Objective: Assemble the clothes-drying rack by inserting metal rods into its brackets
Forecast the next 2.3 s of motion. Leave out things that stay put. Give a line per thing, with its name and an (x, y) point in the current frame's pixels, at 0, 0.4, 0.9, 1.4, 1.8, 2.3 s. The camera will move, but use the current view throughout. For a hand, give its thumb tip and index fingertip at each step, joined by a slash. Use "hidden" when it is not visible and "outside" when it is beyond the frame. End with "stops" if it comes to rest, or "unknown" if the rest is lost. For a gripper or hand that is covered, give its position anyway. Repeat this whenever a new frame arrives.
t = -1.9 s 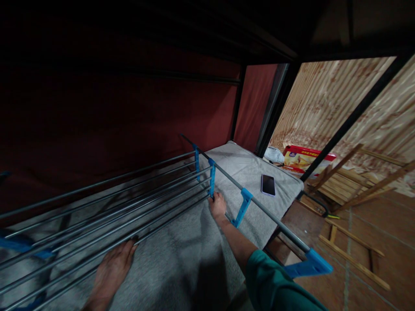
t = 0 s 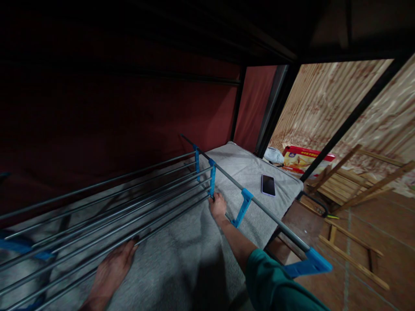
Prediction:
left hand: (132, 247)/(136, 244) (132, 247)/(137, 245) (132, 246)/(138, 245) (134, 245)/(138, 242) (134, 244)/(140, 242) (124, 255)/(125, 254)

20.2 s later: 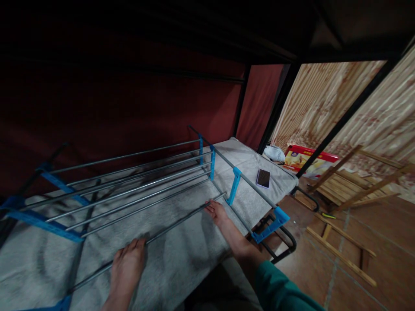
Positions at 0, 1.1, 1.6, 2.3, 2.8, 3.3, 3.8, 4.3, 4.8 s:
grey metal rod: (159, 234) (160, 238) (162, 236) (160, 237) (165, 234) (171, 230) (173, 230) stops

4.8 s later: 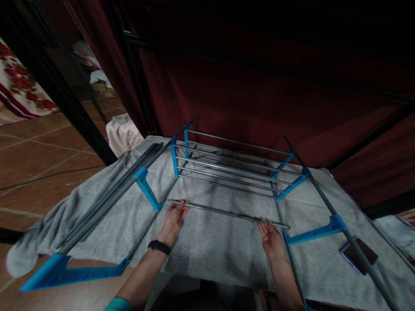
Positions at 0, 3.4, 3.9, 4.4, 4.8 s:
grey metal rod: (226, 213) (224, 217) (236, 211) (226, 217) (219, 212)
right hand: (266, 223)/(268, 223) (282, 223)/(281, 229) (294, 209)/(292, 209) (295, 230)/(297, 230) (279, 249)/(284, 254)

